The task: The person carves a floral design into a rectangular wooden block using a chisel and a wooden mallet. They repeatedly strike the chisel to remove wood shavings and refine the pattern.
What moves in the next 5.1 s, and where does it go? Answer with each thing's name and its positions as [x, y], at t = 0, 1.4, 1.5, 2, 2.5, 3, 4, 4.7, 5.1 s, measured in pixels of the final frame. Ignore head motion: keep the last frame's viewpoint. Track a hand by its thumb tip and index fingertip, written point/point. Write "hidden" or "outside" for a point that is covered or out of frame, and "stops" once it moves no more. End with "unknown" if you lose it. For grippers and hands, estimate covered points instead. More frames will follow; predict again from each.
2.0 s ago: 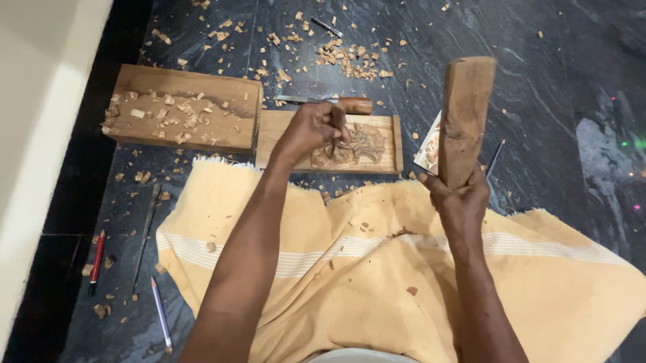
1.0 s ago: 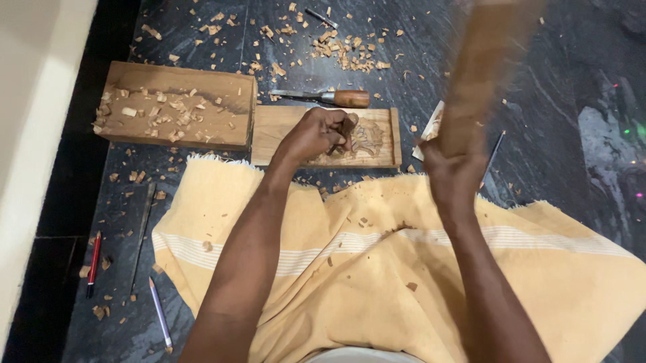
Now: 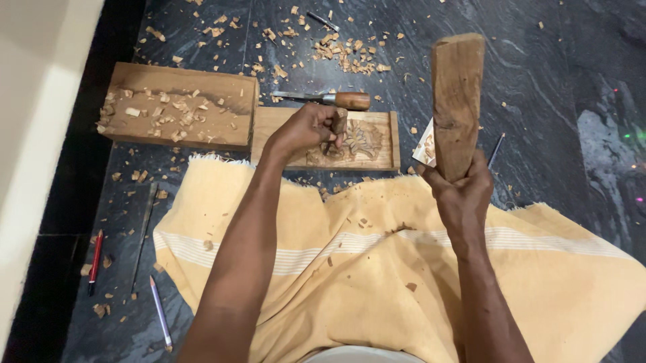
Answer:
wooden mallet: [456, 108] [439, 121] [438, 120] [435, 123] [439, 122] [543, 82] [367, 115] [531, 87] [496, 84]
small chisel with dark handle: [338, 126] [332, 112] [335, 111] [333, 117] [341, 117] [339, 119] [336, 128] [340, 124] [342, 133]
left hand: [331, 138]/[339, 134] [337, 117]/[342, 109] [341, 115]/[348, 108] [351, 115]/[354, 97] [352, 125]/[351, 125] [349, 123]/[351, 119] [345, 140]/[347, 132] [349, 134]/[349, 130] [347, 146]/[349, 139]
right hand: [422, 167]/[447, 157] [417, 174]/[442, 162] [417, 174]/[443, 161] [415, 176]/[440, 162] [417, 176]/[441, 162] [464, 126]/[501, 118] [399, 159]/[409, 138] [462, 141]/[506, 118] [433, 131]/[478, 112]

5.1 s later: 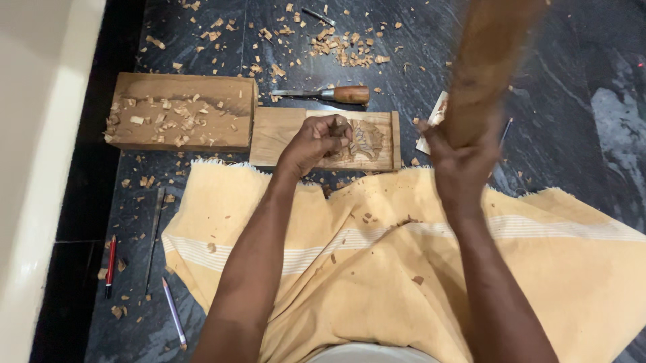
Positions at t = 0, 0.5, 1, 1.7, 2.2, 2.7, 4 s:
wooden mallet: [485, 69] [423, 93] [479, 83] [443, 96] [597, 105] [412, 103] [369, 115]
small chisel with dark handle: [338, 129] [313, 112] [324, 111] [313, 109] [335, 121] [334, 118] [326, 122]
left hand: [344, 141]/[346, 134] [329, 117]/[326, 115] [336, 119]/[336, 114] [327, 110]/[326, 109] [348, 132]/[347, 130] [348, 131]/[349, 128] [344, 139]/[351, 129]
right hand: [424, 121]/[468, 98] [407, 156]/[437, 139] [434, 145]/[466, 129] [412, 150]/[440, 146] [523, 121]/[589, 106] [403, 162]/[428, 142] [395, 151]/[414, 129]

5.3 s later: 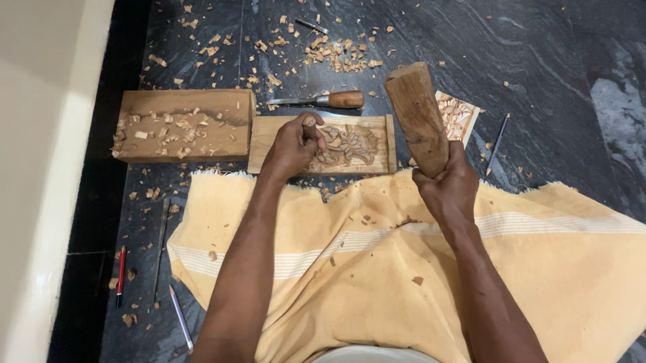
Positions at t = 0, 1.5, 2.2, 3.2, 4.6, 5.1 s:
wooden mallet: [419, 119] [405, 122] [403, 125] [397, 129] [393, 124] [375, 142]
small chisel with dark handle: [309, 131] [291, 120] [290, 124] [306, 130] [313, 138] [322, 144]
left hand: [314, 143]/[322, 126] [299, 132]/[308, 110] [300, 128]/[296, 130] [315, 140]/[311, 135] [312, 146]/[317, 137] [317, 148]/[322, 141]
right hand: [417, 168]/[438, 150] [398, 172]/[428, 159] [398, 174]/[426, 160] [396, 174]/[425, 161] [383, 171]/[418, 157] [376, 178]/[395, 160]

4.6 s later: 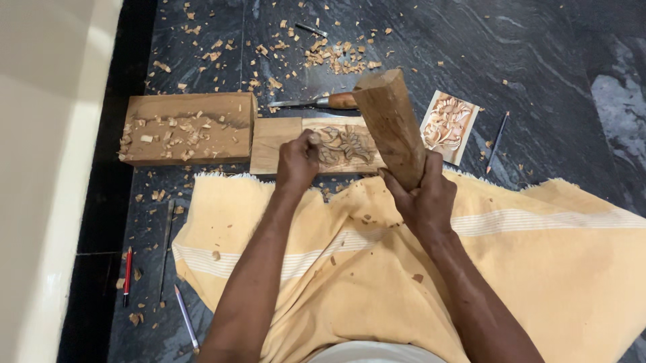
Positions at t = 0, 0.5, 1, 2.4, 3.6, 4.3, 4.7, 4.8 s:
wooden mallet: [392, 128] [374, 146] [397, 129] [391, 131] [400, 156] [406, 140] stops
small chisel with dark handle: [314, 143] [323, 149] [303, 142] [305, 142] [254, 133] [248, 127] [249, 131] [250, 132]
left hand: [313, 150]/[317, 141] [318, 153]/[323, 145] [311, 144]/[313, 145] [307, 143]/[309, 142] [270, 130]/[270, 129] [265, 132]/[262, 131] [267, 132]/[257, 127] [267, 133]/[257, 126]
right hand: [383, 174]/[417, 160] [376, 181]/[395, 163] [385, 177]/[419, 165] [388, 174]/[418, 161] [388, 193]/[402, 187] [385, 164]/[392, 173] [381, 162]/[389, 166] [383, 161]/[390, 166]

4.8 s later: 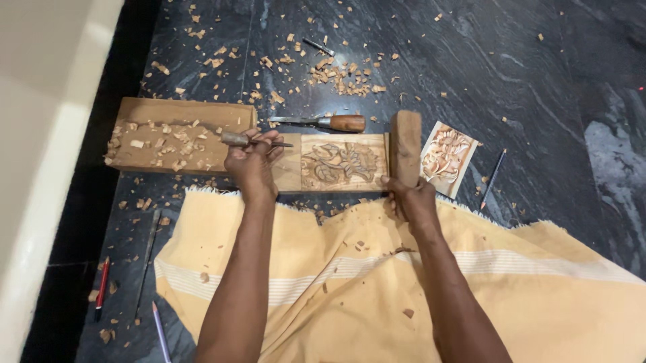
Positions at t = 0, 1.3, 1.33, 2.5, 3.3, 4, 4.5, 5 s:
wooden mallet: [406, 156] [413, 186] [413, 185] [412, 185] [412, 172] [416, 174] [409, 204] [409, 204]
small chisel with dark handle: [250, 141] [317, 129] [316, 128] [202, 128] [170, 118] stops
large chisel with orange handle: [326, 122] [326, 122] [326, 122] [326, 122] [296, 43] [262, 129] [194, 144] [150, 161]
carved wooden block: [322, 161] [322, 161] [322, 161] [322, 161] [322, 161] [322, 161] [315, 155] [323, 126]
left hand: [267, 139]/[256, 130] [307, 114]/[308, 116] [305, 120]/[306, 121] [206, 135]/[206, 123] [315, 37]/[297, 16] [266, 95]/[260, 96] [174, 113]/[175, 117] [97, 144]/[112, 141]
right hand: [385, 179]/[391, 185] [403, 205]/[408, 212] [403, 206]/[408, 214] [404, 206]/[408, 213] [400, 196]/[404, 201] [406, 200]/[417, 203] [326, 187]/[339, 125] [304, 159]/[303, 76]

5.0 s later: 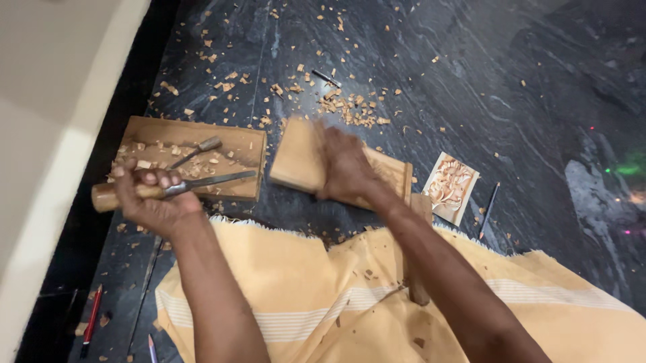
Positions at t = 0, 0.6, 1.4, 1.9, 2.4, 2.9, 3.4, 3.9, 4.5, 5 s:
wooden mallet: [419, 247] [419, 247] [419, 247] [419, 247] [419, 247] [419, 247] [419, 247] [419, 247] [420, 238] [420, 226]
large chisel with orange handle: [167, 189] [174, 185] [316, 176] [304, 163] [242, 104] [204, 109] [191, 116] [193, 118] [201, 141] [263, 93]
carved wooden block: [340, 166] [434, 167] [399, 168] [357, 176] [346, 103] [346, 157] [335, 175] [323, 183] [331, 196] [331, 196]
left hand: [115, 169]/[130, 166] [137, 158]/[150, 158] [343, 175]/[352, 150] [319, 163]/[329, 156] [259, 96]/[234, 74] [223, 91]/[197, 83] [212, 92]/[185, 85] [220, 91]/[188, 78] [203, 82]/[184, 82] [293, 34]/[265, 18]
right hand: [316, 195]/[323, 118] [446, 175]/[462, 157] [406, 161]/[484, 137] [379, 192]/[385, 144] [364, 119]/[371, 106] [375, 175]/[378, 157] [367, 195]/[392, 145] [353, 197]/[383, 152] [400, 260]/[429, 239] [408, 238]/[409, 234]

